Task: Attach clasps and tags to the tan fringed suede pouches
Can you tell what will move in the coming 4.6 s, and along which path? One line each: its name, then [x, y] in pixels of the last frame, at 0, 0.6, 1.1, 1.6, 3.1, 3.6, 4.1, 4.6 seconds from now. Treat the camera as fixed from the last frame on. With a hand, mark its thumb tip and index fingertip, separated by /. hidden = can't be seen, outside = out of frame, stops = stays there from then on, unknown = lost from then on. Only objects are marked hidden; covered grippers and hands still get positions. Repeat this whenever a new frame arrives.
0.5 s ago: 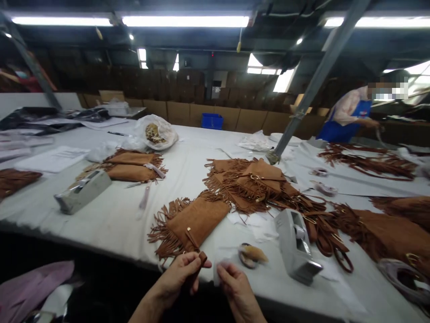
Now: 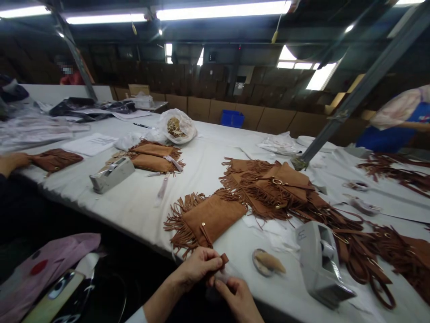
translucent paper sleeve: [223, 276] [235, 256] [228, 253] [228, 251] [239, 228] [226, 226] [236, 232] [221, 238]
left hand: [224, 257]/[224, 267] [217, 257]/[218, 268] [214, 259]/[216, 258] [214, 258]/[214, 239] [208, 248]/[210, 244] [204, 244]/[206, 249] [199, 260]/[203, 245] [201, 259]/[204, 230]
right hand: [215, 279]/[211, 287] [232, 248]/[232, 251] [226, 249]/[221, 257] [216, 253]/[216, 258] [212, 244]/[212, 252] [210, 250]/[210, 241] [221, 236]/[224, 245] [210, 245]/[208, 247]

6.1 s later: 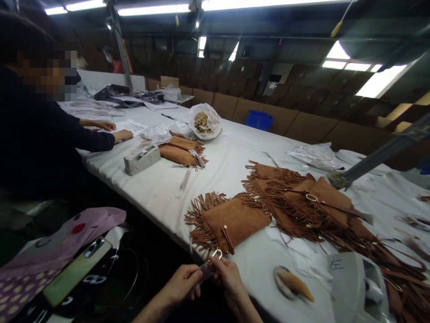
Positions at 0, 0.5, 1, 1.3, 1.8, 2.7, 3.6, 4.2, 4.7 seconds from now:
tan fringed suede pouch: [232, 222] [232, 222] [232, 221] [233, 220] [233, 221] [230, 224] [227, 235] stops
translucent paper sleeve: [202, 274] [204, 274] [205, 270] [201, 280] [208, 268] [203, 270] [163, 275] [155, 282] [184, 266]
left hand: [205, 269]/[205, 282] [213, 266]/[212, 276] [215, 264]/[213, 274] [215, 258]/[215, 269] [216, 273]/[216, 275] [215, 257]/[212, 271] [191, 260]/[195, 264] [187, 263]/[193, 266] [193, 258]/[194, 265]
right hand: [211, 253]/[210, 266] [213, 254]/[211, 265] [219, 247]/[221, 257] [220, 248]/[222, 254] [218, 249]/[220, 258] [220, 254]/[221, 262] [212, 251]/[211, 256] [191, 240]/[193, 243] [205, 251]/[198, 239]

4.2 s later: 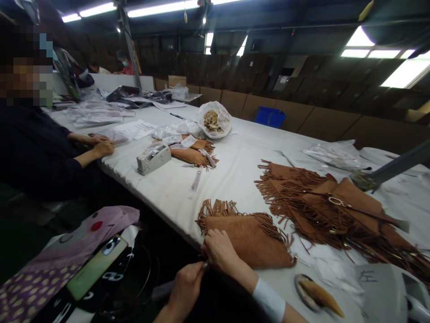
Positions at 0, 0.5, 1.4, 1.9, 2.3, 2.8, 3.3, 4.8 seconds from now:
translucent paper sleeve: [171, 285] [200, 271] [194, 297] [199, 303] [199, 308] [203, 312] [200, 298] [199, 278]
left hand: [203, 267]/[209, 271] [209, 263]/[210, 270] [217, 263]/[210, 269] [217, 259]/[212, 248] [219, 261]/[212, 246] [216, 298]/[212, 296] [213, 282]/[209, 287] [206, 277]/[204, 270]
right hand: [206, 244]/[208, 247] [221, 256]/[213, 243] [230, 261]/[219, 251] [237, 275]/[231, 267] [218, 303]/[215, 295] [206, 302]/[201, 314] [216, 277]/[209, 288] [208, 261]/[207, 271]

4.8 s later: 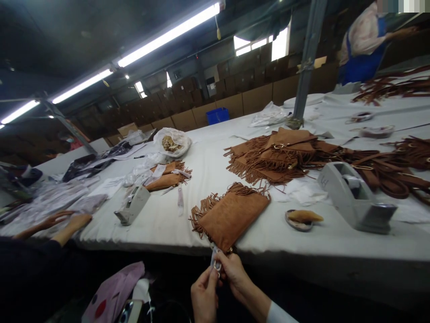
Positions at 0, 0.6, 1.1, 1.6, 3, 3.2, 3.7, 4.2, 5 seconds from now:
translucent paper sleeve: [214, 274] [216, 270] [212, 280] [213, 289] hidden hidden hidden [225, 268] [225, 267]
piece of clear tape: hidden hidden hidden hidden hidden hidden [400, 200] [406, 260] [226, 262]
left hand: [216, 267]/[218, 265] [216, 268]/[217, 257] [214, 279]/[219, 261] [200, 285]/[201, 278] unknown
right hand: [214, 254]/[217, 263] [216, 250]/[220, 257] [217, 249]/[221, 253] [221, 250]/[224, 256] [422, 206]/[414, 206] [396, 198]/[391, 206] [404, 203]/[400, 206] [403, 257]/[405, 269] [223, 262]/[232, 275]

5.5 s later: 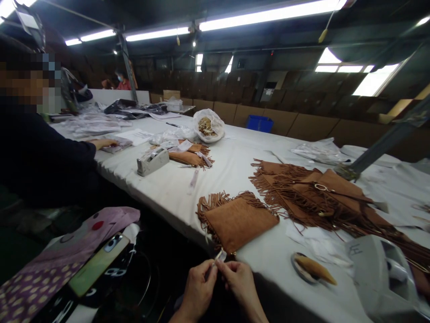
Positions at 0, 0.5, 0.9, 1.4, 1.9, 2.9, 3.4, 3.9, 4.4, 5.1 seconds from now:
tan fringed suede pouch: [238, 222] [238, 223] [238, 222] [237, 224] [239, 223] [241, 223] [237, 225] [240, 230] [244, 232] [242, 235]
translucent paper sleeve: [217, 262] [214, 268] [219, 266] [220, 266] [218, 270] [196, 261] [196, 247] hidden hidden hidden
left hand: [217, 265]/[224, 269] [215, 267]/[216, 255] [219, 261]/[221, 269] [217, 263]/[222, 271] [220, 260]/[219, 278] [208, 226]/[206, 221] [199, 242]/[199, 236] [217, 252]/[216, 234] [260, 276]/[268, 278] [264, 267]/[265, 264]
right hand: [216, 257]/[222, 275] [216, 259]/[222, 274] [219, 262]/[222, 277] [226, 268]/[224, 262] [219, 260]/[216, 260] [284, 274]/[281, 284] [226, 267]/[224, 270] [253, 286]/[244, 288] [281, 291]/[281, 266] [312, 287]/[299, 276]

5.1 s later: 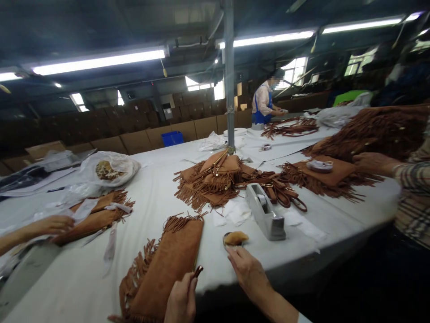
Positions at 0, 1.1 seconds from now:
tan fringed suede pouch: [168, 267] [164, 259]
left hand: [197, 279]/[198, 273] [191, 262]/[196, 268]
right hand: [230, 256]/[223, 254] [238, 232]/[241, 238]

